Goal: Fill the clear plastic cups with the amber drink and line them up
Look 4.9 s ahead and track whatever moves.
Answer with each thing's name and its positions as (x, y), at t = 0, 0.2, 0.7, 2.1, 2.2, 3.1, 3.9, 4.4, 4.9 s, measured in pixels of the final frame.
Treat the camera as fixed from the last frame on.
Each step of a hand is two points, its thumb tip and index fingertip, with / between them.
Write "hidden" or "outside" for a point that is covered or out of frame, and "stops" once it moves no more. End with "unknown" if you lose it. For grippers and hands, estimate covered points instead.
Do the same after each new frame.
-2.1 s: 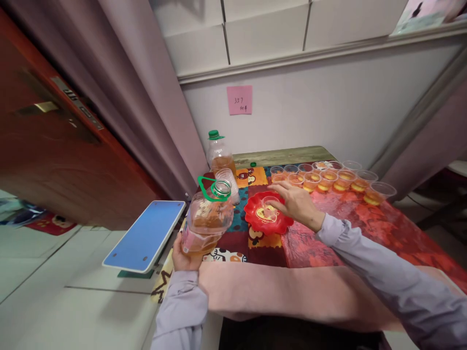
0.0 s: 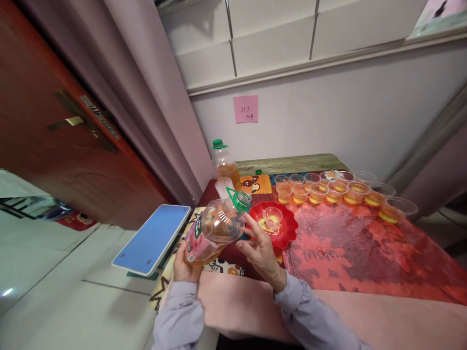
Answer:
left hand: (185, 239)/(192, 231) (186, 237)/(193, 231) (185, 231)/(188, 227) (192, 220)/(192, 218) stops
right hand: (235, 243)/(242, 214) (240, 239)/(245, 215) (244, 235)/(250, 214) (251, 231)/(251, 215) stops

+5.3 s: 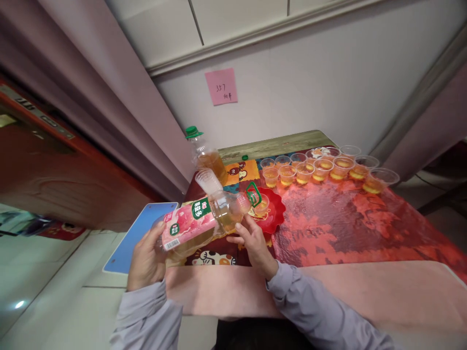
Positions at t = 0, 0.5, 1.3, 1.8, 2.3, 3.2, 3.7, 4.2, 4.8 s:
clear plastic cup: (261, 206) (261, 206) (261, 206) (261, 206) (261, 206) (261, 206) (259, 207) (260, 204) (313, 182)
left hand: (169, 220)/(171, 218) (168, 222)/(169, 219) (169, 221)/(169, 219) (169, 221)/(170, 218) (171, 225)/(174, 219) (175, 239)/(183, 230) (176, 238)/(184, 230) (176, 237)/(183, 230) (176, 236)/(180, 233)
right hand: (235, 223)/(235, 208) (235, 224)/(233, 209) (235, 224)/(234, 208) (235, 224)/(234, 208) (234, 225)/(240, 204) (232, 236)/(231, 215) (251, 209)/(254, 194) (254, 211)/(259, 197) (303, 184)/(314, 176)

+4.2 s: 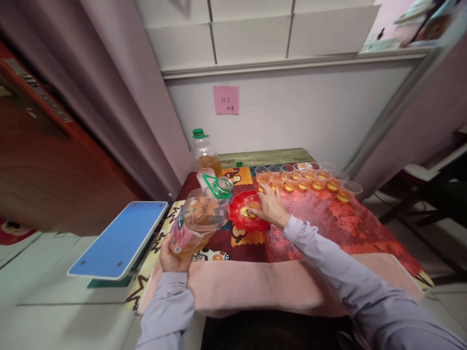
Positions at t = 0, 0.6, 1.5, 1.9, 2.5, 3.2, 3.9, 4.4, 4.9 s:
clear plastic cup: (253, 206) (300, 188) (330, 189) stops
clear plastic cup: hidden hidden hidden hidden hidden (204, 181) (205, 171) (251, 195) (253, 207)
right hand: (248, 211)/(254, 199) (293, 188)/(302, 183) (325, 188)/(333, 182) (325, 187)/(334, 182) (270, 181)/(268, 173) (208, 183)/(208, 186) (207, 173)/(209, 175) (253, 195)/(255, 200) (255, 210)/(255, 213)

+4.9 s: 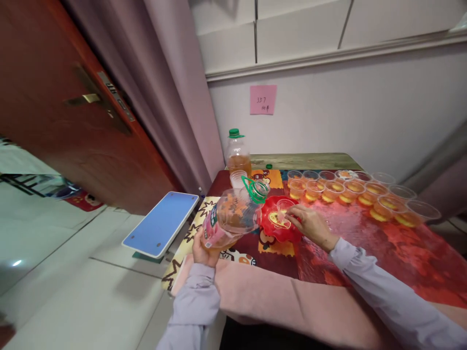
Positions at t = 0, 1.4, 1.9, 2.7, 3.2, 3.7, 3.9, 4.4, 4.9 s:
open drink bottle with pink label and green handle: (229, 219) (237, 216) (238, 216) (235, 214) (237, 213) stops
left hand: (202, 225)/(208, 219) (207, 217)/(212, 213) (205, 211)/(207, 209) (207, 207)/(205, 206) (210, 205)/(207, 205) stops
right hand: (286, 215)/(285, 219) (268, 222)/(270, 203) (269, 222)/(270, 204) stops

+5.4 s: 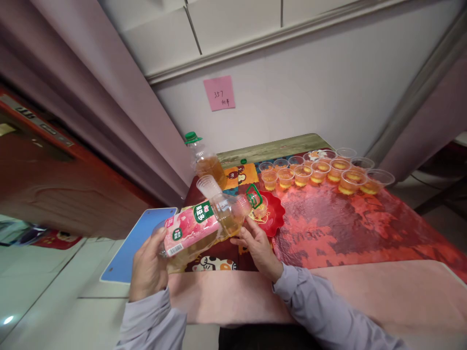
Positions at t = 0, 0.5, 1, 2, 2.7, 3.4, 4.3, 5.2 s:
left hand: (170, 226)/(169, 225) (171, 227)/(171, 225) (170, 227)/(170, 226) (170, 227)/(170, 226) (171, 227)/(170, 227) (170, 228)/(170, 227) (176, 230)/(180, 225) (173, 243)/(184, 230)
right hand: (240, 227)/(238, 211) (240, 226)/(239, 210) (240, 226)/(239, 210) (239, 226)/(240, 209) (239, 227)/(240, 209) (240, 226)/(240, 210) (240, 227)/(243, 208) (226, 254)/(221, 240)

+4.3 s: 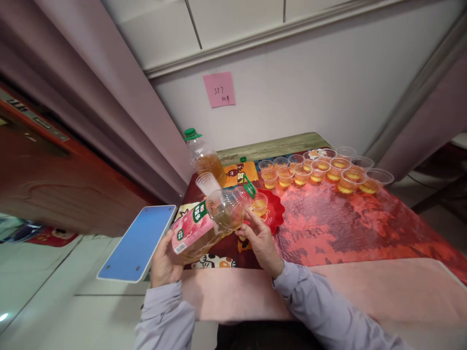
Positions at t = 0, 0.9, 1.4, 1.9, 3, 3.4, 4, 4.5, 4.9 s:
open drink bottle with pink label and green handle: (209, 223) (197, 226) (201, 225) (200, 224) (198, 225) (199, 224) (201, 226) (207, 227) (207, 227)
clear plastic cup: (259, 205) (259, 205) (259, 205) (257, 205) (328, 182) (328, 181) (326, 185) stops
left hand: (175, 228)/(179, 222) (172, 240)/(183, 228) (175, 239)/(185, 230) (174, 239)/(183, 229) (173, 238)/(182, 227) (173, 239)/(182, 227) (175, 241)/(183, 228) (176, 243)/(181, 232) (177, 243)/(181, 233)
right hand: (240, 225)/(243, 206) (226, 252)/(221, 238) (255, 210)/(259, 192) (252, 211)/(258, 195) (320, 180)/(330, 175) (321, 179)/(331, 172) (257, 177)/(251, 168) (205, 192)/(204, 191) (208, 188)/(209, 190)

